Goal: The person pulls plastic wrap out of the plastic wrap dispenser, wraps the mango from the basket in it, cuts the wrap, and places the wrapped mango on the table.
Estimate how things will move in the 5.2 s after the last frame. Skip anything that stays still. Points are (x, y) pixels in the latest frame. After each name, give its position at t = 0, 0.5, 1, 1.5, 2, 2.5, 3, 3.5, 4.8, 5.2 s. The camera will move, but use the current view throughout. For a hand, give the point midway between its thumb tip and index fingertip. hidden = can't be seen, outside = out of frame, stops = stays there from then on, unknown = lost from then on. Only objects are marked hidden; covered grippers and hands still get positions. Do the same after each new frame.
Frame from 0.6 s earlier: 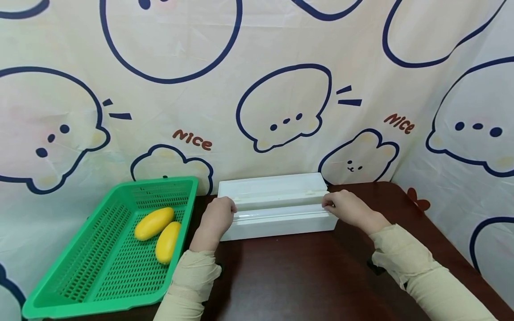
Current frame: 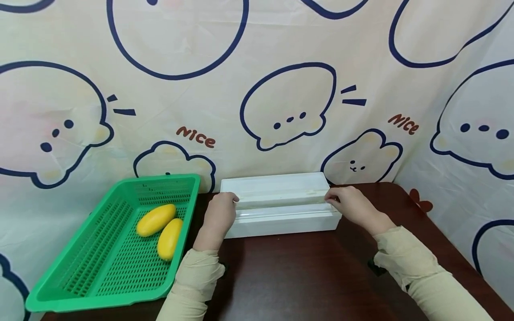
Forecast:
clear plastic wrap sheet: (281, 209) (281, 206) (282, 202) (283, 202) (282, 203) (281, 201) (281, 199) (284, 195) stops
left hand: (230, 203) (230, 200) (231, 194) (231, 200) (228, 198) (224, 194) (225, 189) (226, 182) (223, 177) (220, 184)
right hand: (322, 201) (324, 197) (326, 192) (327, 188) (328, 187) (328, 185) (330, 180) (335, 177) (344, 172) (348, 181)

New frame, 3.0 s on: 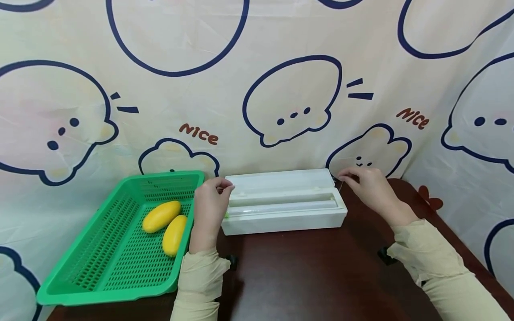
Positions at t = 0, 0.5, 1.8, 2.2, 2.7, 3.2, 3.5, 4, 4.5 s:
clear plastic wrap sheet: (284, 196) (287, 193) (288, 190) (289, 192) (291, 202) (292, 227) (292, 246) (287, 250) (287, 250)
left hand: (227, 186) (228, 179) (224, 175) (222, 182) (222, 199) (226, 241) (227, 269) (222, 282) (226, 284)
right hand: (335, 178) (340, 174) (349, 170) (353, 178) (356, 197) (365, 238) (358, 263) (349, 277) (343, 277)

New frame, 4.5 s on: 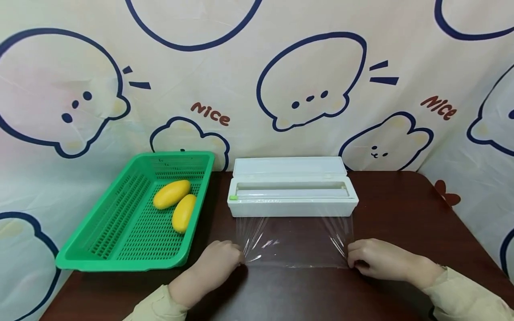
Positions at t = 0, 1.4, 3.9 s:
left hand: (233, 265) (238, 268) (185, 204)

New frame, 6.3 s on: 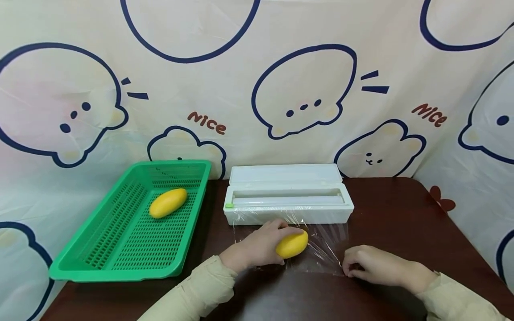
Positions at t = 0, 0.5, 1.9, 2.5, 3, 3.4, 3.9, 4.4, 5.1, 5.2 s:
clear plastic wrap sheet: (309, 246) (310, 246) (285, 232) (274, 237) (271, 238) (272, 238) (273, 237) (283, 233) (287, 229) (287, 229)
left hand: (287, 248) (285, 248) (284, 243) (249, 254) (231, 263) (231, 265) (230, 248) (261, 232) (278, 239) (278, 242)
right hand: (342, 276) (344, 275) (290, 233) (291, 244) (292, 244) (291, 244) stops

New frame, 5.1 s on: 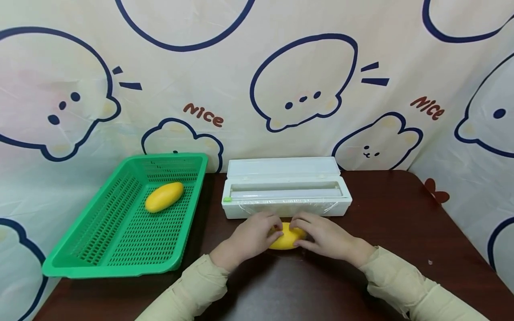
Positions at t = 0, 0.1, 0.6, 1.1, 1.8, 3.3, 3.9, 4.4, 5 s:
yellow mango: (286, 236) (286, 236) (286, 235) (285, 235) (285, 233) (286, 225) (282, 222) (283, 219) (284, 216)
clear plastic wrap sheet: (286, 223) (286, 223) (286, 223) (285, 222) (285, 221) (286, 218) (282, 214) stops
left hand: (277, 233) (278, 236) (274, 243) (273, 235) (274, 232) (279, 225) (278, 217) (278, 223) (271, 216)
right hand: (287, 237) (286, 237) (288, 239) (285, 235) (283, 232) (286, 224) (280, 234) (282, 219) (283, 216)

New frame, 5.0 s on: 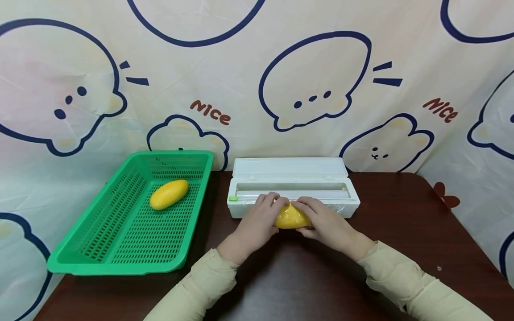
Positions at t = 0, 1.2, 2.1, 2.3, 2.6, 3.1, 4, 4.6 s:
yellow mango: (291, 217) (290, 218) (290, 222) (290, 223) (290, 224) (290, 225) stops
left hand: (277, 217) (276, 221) (276, 223) stops

